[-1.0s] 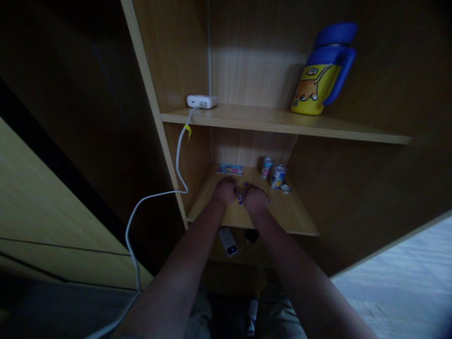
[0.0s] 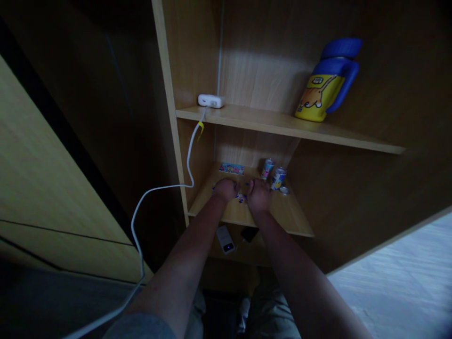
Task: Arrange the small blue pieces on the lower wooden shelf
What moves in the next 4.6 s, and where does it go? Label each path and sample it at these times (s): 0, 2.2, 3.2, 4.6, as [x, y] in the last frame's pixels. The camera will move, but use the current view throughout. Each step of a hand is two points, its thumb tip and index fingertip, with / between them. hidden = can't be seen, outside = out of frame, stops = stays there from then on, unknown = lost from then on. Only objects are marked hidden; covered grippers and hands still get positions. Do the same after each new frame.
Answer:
bunch of small blue puzzle pieces: [241, 196] [235, 194] hidden [255, 197]
left hand: [239, 185]/[235, 191] [226, 168]/[236, 176] [244, 187]/[243, 188] [255, 199]/[248, 197]
right hand: [252, 183]/[253, 185] [230, 199]/[231, 184] [243, 191]/[242, 193] [273, 173]/[263, 183]

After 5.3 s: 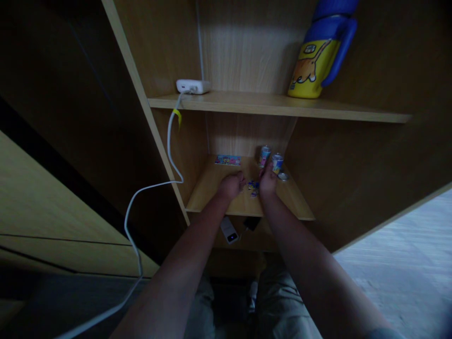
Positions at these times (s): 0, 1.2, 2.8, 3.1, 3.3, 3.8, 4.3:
bunch of small blue puzzle pieces: [253, 188] [242, 184] [246, 178] stops
left hand: [247, 181]/[244, 181] [239, 176]/[235, 177] [245, 179]/[239, 171] [244, 180]/[239, 173] [243, 182]/[238, 175] [242, 188]/[235, 179] [241, 181]/[236, 174]
right hand: [272, 162]/[260, 175] [243, 177]/[253, 173] [251, 178]/[265, 177] unknown

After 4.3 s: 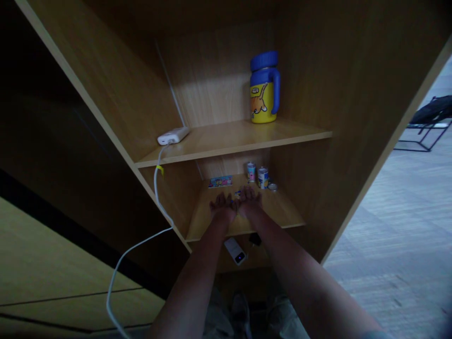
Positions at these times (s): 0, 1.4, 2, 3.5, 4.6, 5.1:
left hand: [235, 201]/[230, 195] [231, 200]/[234, 200] [228, 214]/[225, 204] [219, 210]/[219, 209] [219, 207]/[220, 209] [223, 210]/[225, 213]
right hand: [236, 199]/[242, 188] [251, 202]/[249, 203] [249, 210]/[247, 209] [265, 202]/[265, 204] [233, 217]/[227, 215] [234, 218]/[227, 218]

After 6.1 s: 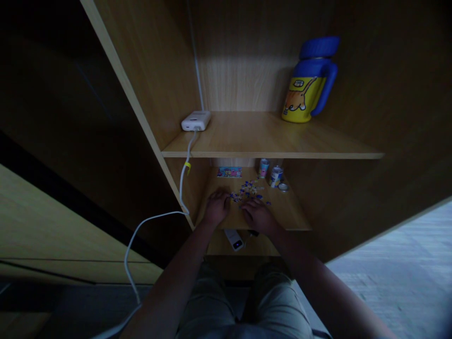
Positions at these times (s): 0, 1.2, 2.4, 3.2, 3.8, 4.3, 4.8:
left hand: [227, 199]/[230, 199] [223, 200]/[228, 192] [229, 201]/[233, 199] [224, 202]/[228, 198] [227, 203]/[231, 204] [236, 204]/[240, 198] [234, 201]/[234, 195]
right hand: [244, 212]/[240, 211] [255, 204]/[256, 204] [257, 206]/[254, 205] [257, 213]/[255, 212] [256, 209]/[256, 213] [252, 208]/[249, 205] [240, 207]/[237, 200]

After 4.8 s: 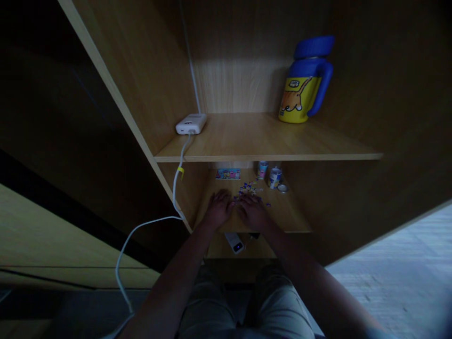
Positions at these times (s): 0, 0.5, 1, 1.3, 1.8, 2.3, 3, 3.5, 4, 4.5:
left hand: [233, 204]/[233, 198] [235, 206]/[233, 197] [235, 206]/[233, 196] [235, 205]/[233, 196] [235, 204]/[232, 195] [234, 203]/[231, 195] [234, 203]/[231, 195] [235, 205]/[233, 195] [244, 204]/[247, 198] [249, 200]/[252, 197]
right hand: [239, 210]/[236, 203] [239, 210]/[235, 203] [242, 208]/[237, 198] [269, 199]/[266, 197] [263, 195]/[261, 192] [260, 196]/[258, 194] [263, 196]/[261, 191] [266, 194]/[264, 186] [258, 198]/[254, 194] [258, 197]/[254, 193]

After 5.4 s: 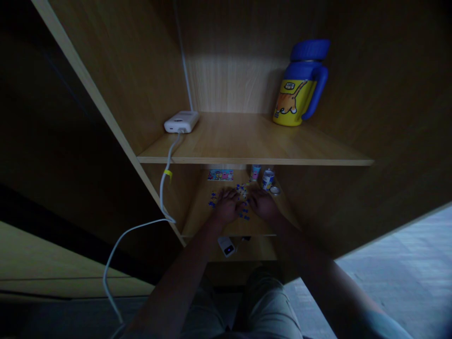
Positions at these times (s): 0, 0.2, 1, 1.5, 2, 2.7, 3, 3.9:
left hand: [243, 204]/[243, 196] [243, 204]/[243, 196] [235, 195]/[232, 191] [242, 200]/[241, 194] [244, 200]/[245, 193] stops

